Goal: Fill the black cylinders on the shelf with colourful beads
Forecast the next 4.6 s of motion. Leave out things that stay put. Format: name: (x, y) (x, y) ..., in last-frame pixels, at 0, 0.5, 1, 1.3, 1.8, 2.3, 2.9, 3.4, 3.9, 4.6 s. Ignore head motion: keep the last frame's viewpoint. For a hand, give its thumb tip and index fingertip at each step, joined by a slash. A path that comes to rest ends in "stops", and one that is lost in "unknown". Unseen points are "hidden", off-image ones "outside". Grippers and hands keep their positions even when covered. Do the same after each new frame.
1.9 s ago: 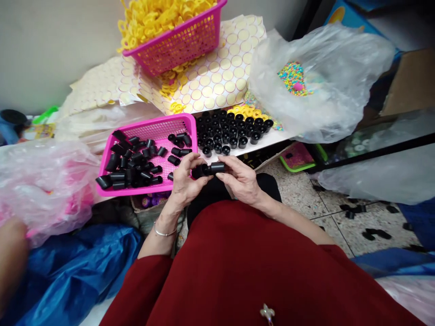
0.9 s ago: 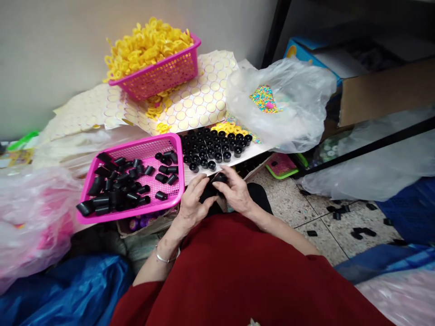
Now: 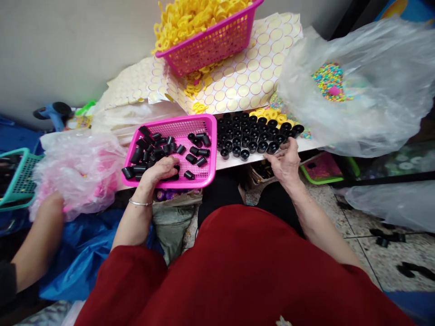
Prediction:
black cylinder: hidden (174, 168) (183, 153) (220, 166) (235, 169) (257, 173) (251, 162) (254, 170) (297, 148) (292, 141)
black cylinder: hidden hidden hidden (208, 161) (178, 150) hidden hidden hidden hidden hidden
black cylinder: hidden hidden hidden hidden hidden (204, 154) (227, 163) (238, 166) (195, 146) hidden
left hand: (176, 172)/(180, 167) (179, 178)/(178, 172) (197, 156)/(189, 153) (225, 169)/(217, 161) (179, 139)/(181, 148) (198, 157)/(207, 154) (228, 174)/(228, 165) (246, 176)/(251, 166) (207, 133)/(205, 137) (191, 167)/(188, 163)
right hand: (262, 152)/(284, 135) (269, 158)/(284, 143) (216, 175)/(217, 167) (215, 174)/(216, 161) (233, 171)/(236, 165) (253, 175)/(259, 170) (248, 171)/(249, 156) (248, 182)/(246, 159) (288, 145)/(296, 135) (282, 153)/(292, 143)

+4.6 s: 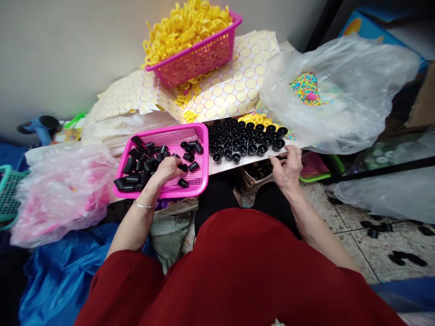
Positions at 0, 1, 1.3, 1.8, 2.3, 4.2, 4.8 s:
black cylinder: hidden (273, 180) (267, 190) (277, 191) (274, 187) (294, 140) (288, 136)
black cylinder: (182, 168) (241, 168) (252, 171) (271, 184) (262, 178) hidden hidden
left hand: (185, 174)/(183, 170) (238, 155)/(244, 160) (252, 156)/(254, 165) (278, 174)/(272, 175) (274, 177)/(269, 173) (171, 161)/(170, 161) (176, 164)/(175, 159)
right hand: (271, 155)/(279, 145) (281, 166)/(269, 171) (253, 194)/(260, 187) (259, 194)/(271, 191) (257, 187)/(270, 189) (287, 142)/(290, 137) (288, 153)/(291, 149)

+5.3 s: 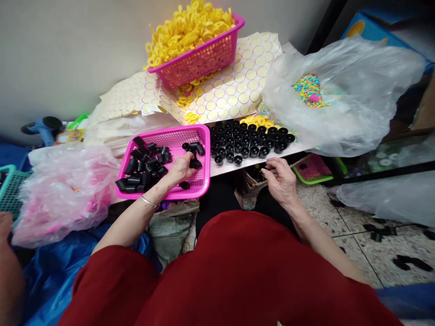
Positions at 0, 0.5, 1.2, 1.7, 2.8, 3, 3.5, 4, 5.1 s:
black cylinder: (195, 164) (226, 173) (242, 179) (243, 183) (236, 182) (247, 176) (264, 155) (250, 156) (250, 156)
black cylinder: hidden (210, 172) (177, 156) hidden hidden hidden hidden hidden hidden
black cylinder: hidden hidden (186, 184) (187, 176) (225, 178) (237, 177) (227, 163) (232, 163) (245, 180)
left hand: (196, 170)/(193, 160) (222, 185)/(206, 167) (194, 164)/(186, 159) (190, 182)/(190, 176) (229, 186)/(232, 183) (239, 184)/(252, 176) (231, 159)/(232, 157) (239, 175)/(235, 156) (197, 167)/(194, 163)
right hand: (262, 168)/(263, 165) (222, 183)/(218, 161) (237, 187)/(236, 172) (238, 190)/(238, 176) (232, 191)/(231, 180) (238, 182)/(236, 171) (258, 158)/(260, 151) (250, 161)/(254, 161) (240, 187)/(240, 175)

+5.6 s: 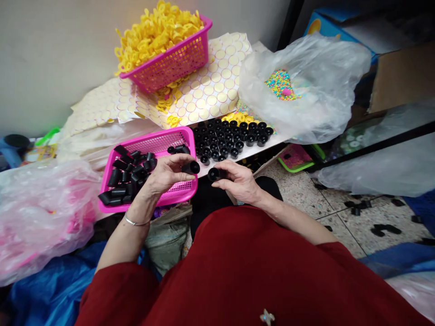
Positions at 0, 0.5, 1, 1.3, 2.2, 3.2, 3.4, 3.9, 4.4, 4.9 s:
black cylinder: (215, 174) (223, 175) (236, 176) (236, 177) (222, 178) hidden hidden (220, 164) (216, 162) (216, 160)
black cylinder: (191, 168) (181, 181) hidden hidden hidden hidden hidden hidden hidden hidden
left hand: (197, 179)/(194, 162) (172, 170)/(171, 163) (158, 160)/(155, 162) (157, 159)/(156, 157) (193, 176)/(188, 165) (231, 189)/(225, 170) (242, 199)/(226, 169) (145, 175)/(145, 174) (170, 185)/(169, 181) (171, 178)/(171, 167)
right hand: (212, 185)/(210, 171) (221, 184)/(222, 172) (233, 183)/(235, 174) (233, 184)/(235, 175) (222, 187)/(220, 173) (225, 190)/(215, 180) (222, 184)/(218, 177) (218, 168)/(219, 162) (216, 168)/(222, 170) (219, 177)/(224, 180)

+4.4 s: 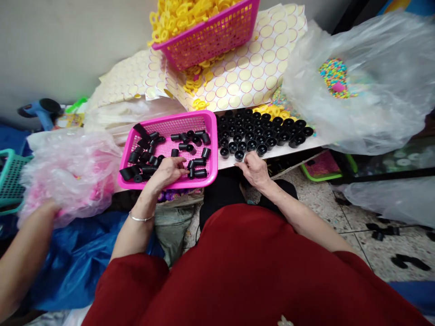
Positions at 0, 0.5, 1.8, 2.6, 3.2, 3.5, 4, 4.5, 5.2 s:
black cylinder: hidden hidden (271, 177) (296, 190) (271, 183) (284, 148) (279, 144) stops
black cylinder: hidden hidden (198, 158) (266, 184) (257, 178) (242, 177) (246, 181) (245, 180) (268, 182)
left hand: (188, 171)/(186, 167) (190, 165)/(191, 153) (202, 166)/(198, 159) (275, 195)/(274, 182) (278, 185)/(272, 169) (248, 166)/(252, 161) (261, 185)/(254, 169) (252, 179)/(252, 162) (156, 160)/(158, 153)
right hand: (237, 162)/(243, 166) (241, 172)/(246, 177) (264, 184)/(266, 170) (288, 195)/(286, 183) (267, 189)/(261, 179) (276, 153)/(280, 146) (274, 152)/(283, 144) (248, 184)/(245, 161) (272, 181)/(270, 175)

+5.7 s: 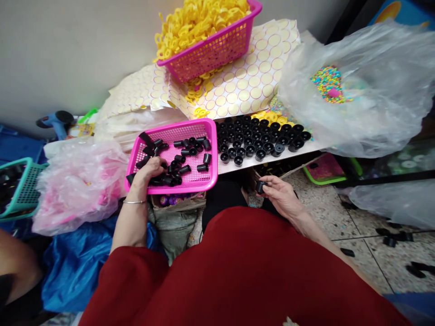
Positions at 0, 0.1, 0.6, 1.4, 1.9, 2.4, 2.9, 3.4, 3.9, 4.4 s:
black cylinder: (261, 187) (261, 186) (248, 175) (269, 177) (263, 179) (259, 174) (249, 168) (242, 175) (246, 162) (244, 160)
black cylinder: hidden (166, 166) (202, 160) (233, 175) hidden hidden hidden hidden hidden hidden
black cylinder: hidden hidden hidden hidden hidden (196, 147) (230, 170) (231, 174) hidden hidden
left hand: (164, 171)/(167, 167) (167, 171)/(169, 167) (203, 159)/(202, 154) (232, 168)/(233, 166) (190, 153)/(188, 147) (201, 152)/(199, 146) (238, 176)/(239, 169) (251, 184)/(244, 169) (197, 158)/(195, 158) (201, 171)/(198, 169)
right hand: (261, 185)/(261, 180) (262, 186)/(262, 180) (250, 181)/(251, 167) (266, 182)/(270, 169) (263, 184)/(266, 173) (257, 181)/(259, 168) (249, 174)/(247, 162) (240, 185)/(234, 167) (243, 166)/(241, 157) (245, 167)/(244, 157)

